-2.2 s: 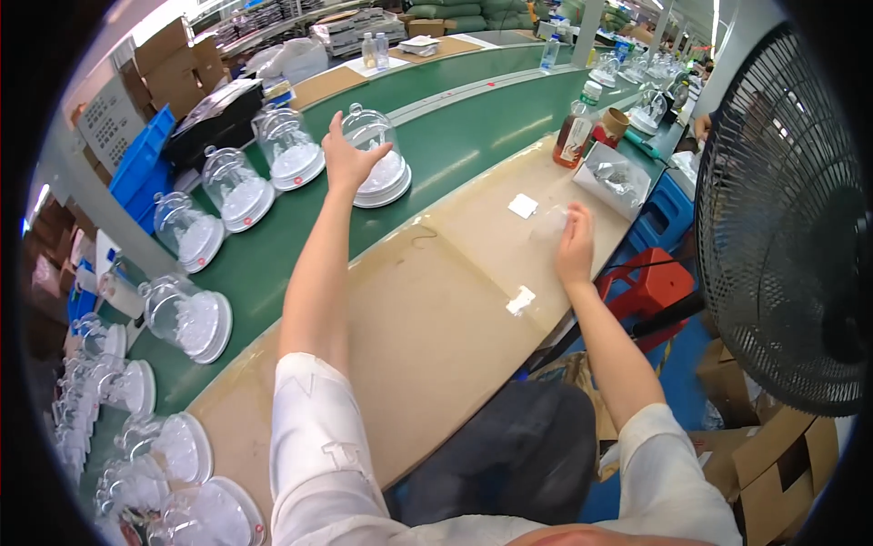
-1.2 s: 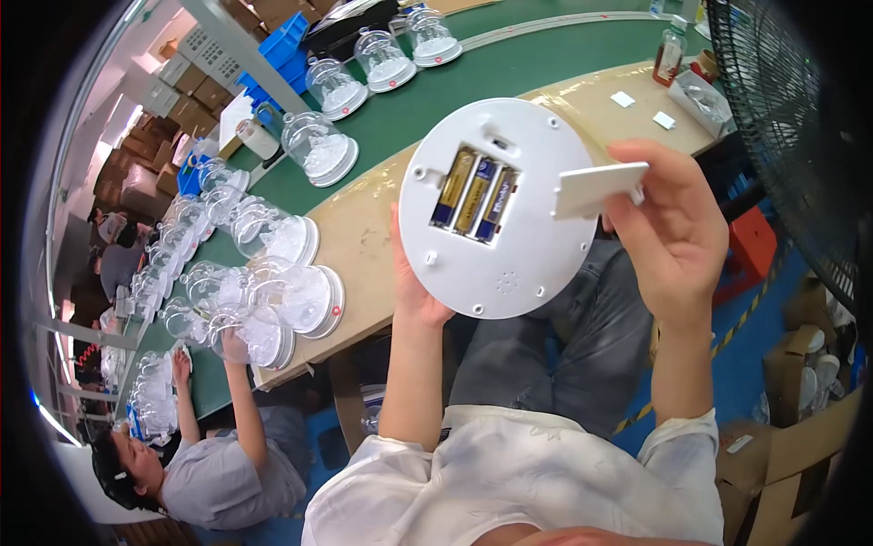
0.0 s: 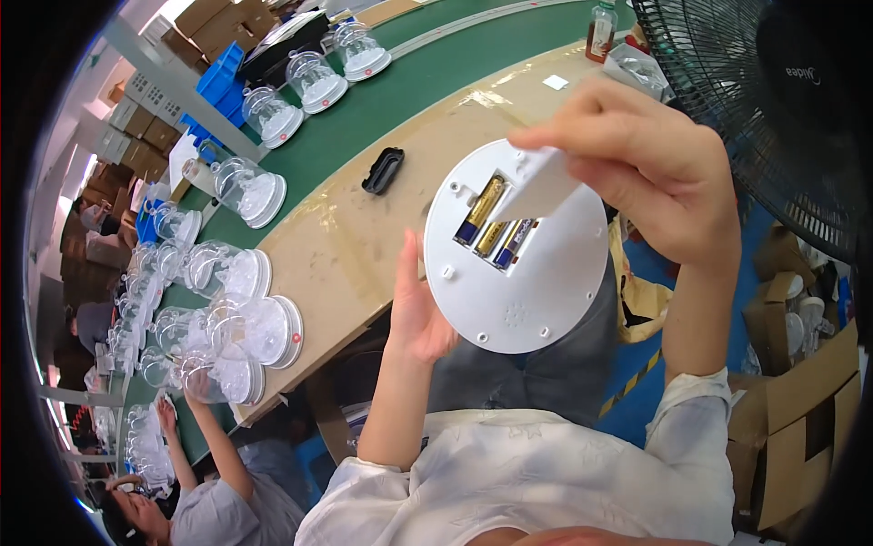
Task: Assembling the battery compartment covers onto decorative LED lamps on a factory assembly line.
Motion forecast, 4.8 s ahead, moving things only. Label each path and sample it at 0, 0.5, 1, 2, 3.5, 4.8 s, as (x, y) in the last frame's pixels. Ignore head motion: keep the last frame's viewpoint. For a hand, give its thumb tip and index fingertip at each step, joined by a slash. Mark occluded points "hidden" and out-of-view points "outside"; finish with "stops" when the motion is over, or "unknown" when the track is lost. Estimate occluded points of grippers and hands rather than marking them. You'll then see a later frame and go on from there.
clear dome LED lamp with white base: (516, 248) (543, 265) (564, 259) (314, 133) (264, 110) (264, 110)
white plastic battery cover: (535, 188) (524, 241) (541, 237) hidden hidden hidden
left hand: (396, 239)/(474, 222) (419, 230)/(494, 211) (410, 228)/(498, 215) (317, 125)/(274, 117) (575, 283)/(579, 280) (573, 284)/(578, 280)
right hand: (578, 176)/(556, 166) (534, 215)/(520, 209) (539, 210)/(510, 172) (597, 303)/(595, 295) (587, 291)/(585, 288) (590, 291)/(588, 287)

